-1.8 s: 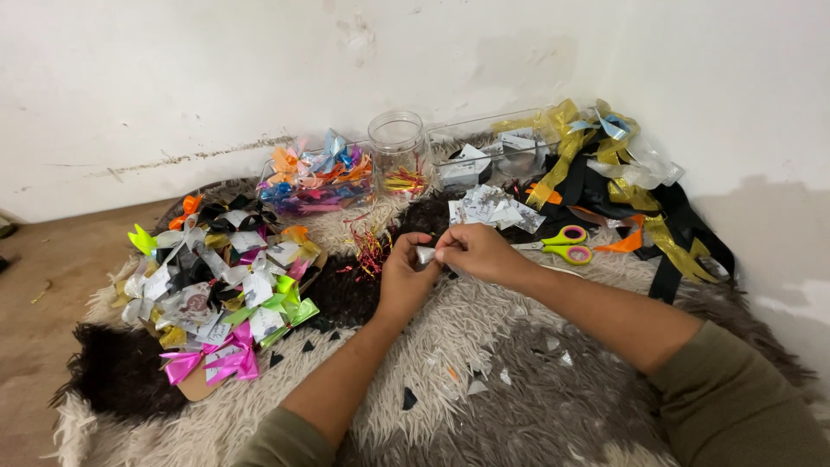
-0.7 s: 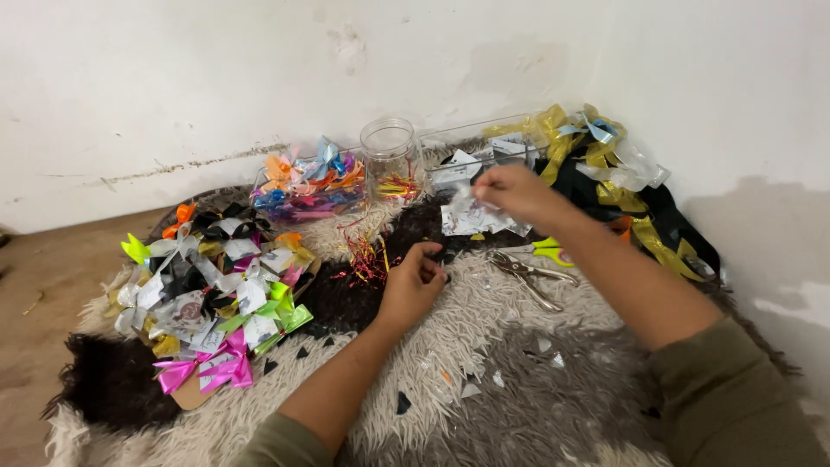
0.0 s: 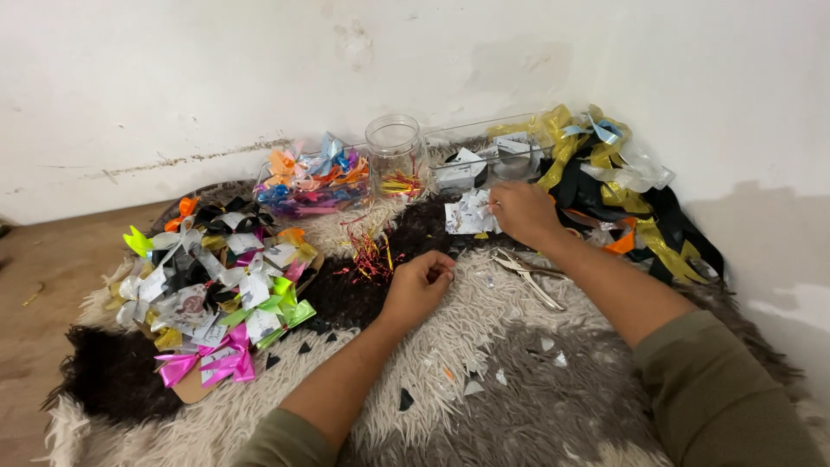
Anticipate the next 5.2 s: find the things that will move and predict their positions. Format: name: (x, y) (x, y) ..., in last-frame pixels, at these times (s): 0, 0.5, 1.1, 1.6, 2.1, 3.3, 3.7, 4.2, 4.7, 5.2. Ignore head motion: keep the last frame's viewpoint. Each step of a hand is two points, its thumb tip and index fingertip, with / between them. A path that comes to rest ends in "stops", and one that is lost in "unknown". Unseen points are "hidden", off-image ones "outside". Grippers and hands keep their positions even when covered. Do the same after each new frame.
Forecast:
small printed paper tag: hidden hidden hidden (476, 207) (445, 242) (438, 274) (434, 268) (433, 268) (439, 269) (438, 273)
left hand: (448, 280)/(455, 270) (447, 279)/(453, 271) (445, 279)/(451, 272) (446, 279)/(451, 272) (434, 258)/(435, 252) (440, 257)/(435, 256) (430, 254)/(426, 255) (427, 254)/(422, 254) (437, 258)/(436, 259) (438, 258)/(438, 254)
right hand: (492, 207)/(497, 210) (486, 216)/(492, 215) (484, 220)/(488, 214) (488, 214)/(491, 211) (457, 241)/(457, 234) (433, 245)/(433, 245) (441, 241)/(439, 234) (441, 240)/(437, 232) (442, 234)/(440, 229) (440, 243)/(439, 238)

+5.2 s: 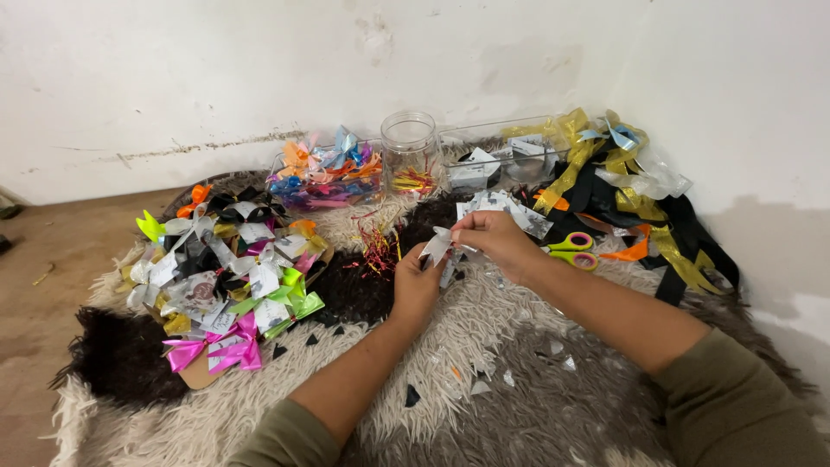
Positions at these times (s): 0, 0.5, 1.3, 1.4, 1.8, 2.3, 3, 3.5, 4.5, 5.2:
silver-white ribbon bow: (437, 245) (435, 250) (433, 253) (433, 253) (435, 251) (431, 256) (427, 252) (427, 250) (437, 248) (402, 223)
small printed paper tag: (449, 270) (446, 273) (446, 275) (446, 276) (449, 274) (446, 276) (446, 275) (446, 277) (453, 272) (417, 242)
left hand: (449, 254)/(450, 250) (444, 252)/(447, 254) (446, 248)/(445, 255) (442, 252)/(445, 252) (452, 252)/(449, 251) (453, 251)/(445, 253) (451, 250)/(444, 251) (449, 254)/(442, 256) (459, 258)/(455, 252) (412, 233)/(391, 216)
right hand: (452, 239)/(452, 234) (450, 247)/(449, 239) (449, 247)/(448, 244) (449, 248)/(449, 243) (447, 244)/(446, 240) (455, 245)/(445, 247) (453, 252)/(450, 248) (453, 250)/(449, 249) (457, 242)/(455, 236) (439, 357)/(438, 355)

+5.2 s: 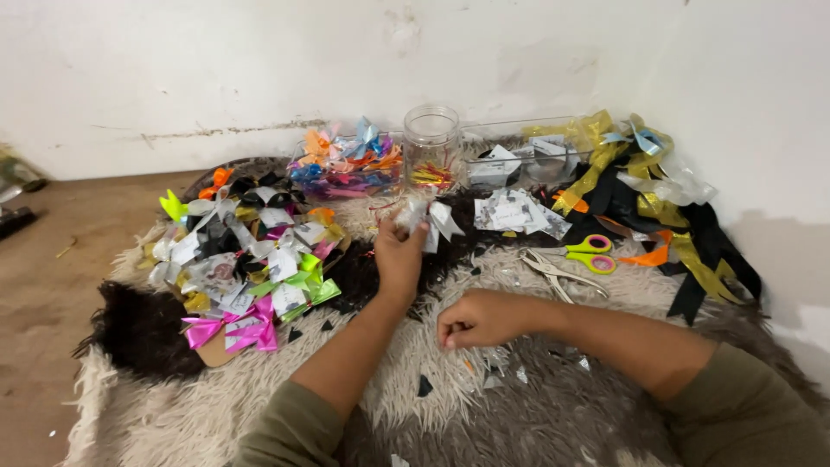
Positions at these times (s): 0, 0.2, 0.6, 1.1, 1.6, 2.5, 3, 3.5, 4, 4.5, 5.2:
silver-white ribbon bow: (418, 215) (329, 182) (143, 193) (168, 237) hidden hidden hidden hidden hidden hidden hidden
small printed paper tag: (432, 235) (352, 194) (164, 201) hidden hidden hidden hidden hidden hidden hidden hidden
gold ribbon strip: (586, 180) (586, 180) (586, 180) (586, 180) (586, 180) (586, 180) (656, 100) (496, 248) (462, 269) (465, 252) (470, 251)
left hand: (427, 225)/(406, 208) (342, 193)/(309, 170) (145, 198)/(108, 188) (167, 256)/(150, 251) (190, 219)/(173, 206) (502, 358)/(525, 350) (500, 353)/(526, 343) (491, 285)/(507, 268) (446, 255)/(467, 256) (472, 268)/(474, 245) (460, 266)/(464, 247)
right hand: (450, 350)/(449, 347) (450, 352)/(448, 349) (452, 345)/(446, 350) (451, 346)/(447, 350) (450, 345)/(448, 349) (579, 183)/(565, 174) (675, 94)/(661, 67) (492, 243)/(462, 233) (487, 202)/(460, 259) (474, 257)/(465, 247) (460, 261)/(463, 241)

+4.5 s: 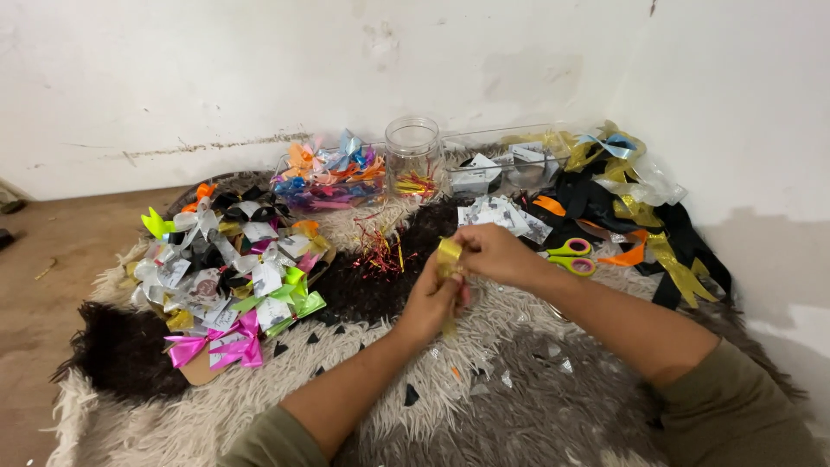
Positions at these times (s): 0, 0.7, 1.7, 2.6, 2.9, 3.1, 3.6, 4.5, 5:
gold ribbon strip: (449, 258) (453, 257) (438, 212) (443, 201) (433, 210) (450, 212) (453, 228) (444, 242) (432, 232)
left hand: (456, 275)/(459, 252) (445, 272)/(449, 254) (439, 263)/(441, 257) (443, 261)/(427, 246) (434, 255)/(433, 254) (424, 253)/(423, 254) (419, 258)/(420, 254) (448, 267)/(451, 261) (435, 255)/(440, 257)
right hand: (459, 264)/(450, 254) (445, 268)/(448, 248) (461, 223)/(463, 224) (462, 223)/(465, 225) (456, 249)/(454, 241) (491, 223)/(500, 220) (506, 205)/(511, 195) (449, 261)/(453, 248) (449, 262)/(448, 237)

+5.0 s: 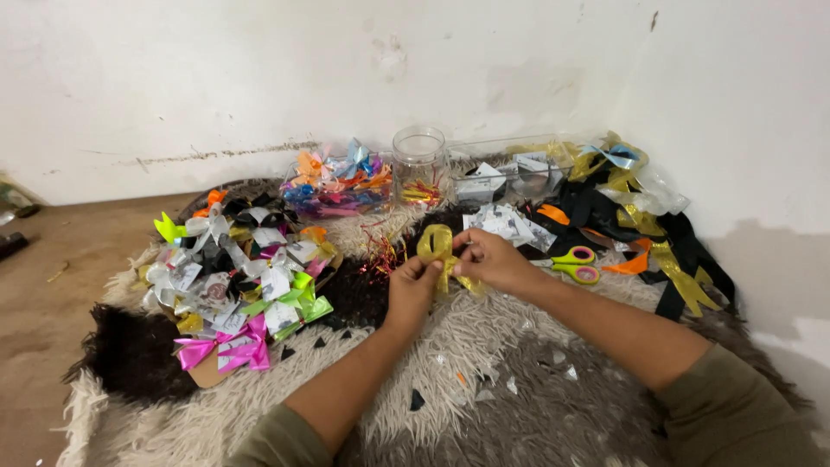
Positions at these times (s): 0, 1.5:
gold ribbon strip: (437, 243) (460, 257)
left hand: (440, 265)/(445, 267) (459, 276)/(460, 286)
right hand: (453, 272)/(453, 248) (469, 286)/(454, 246)

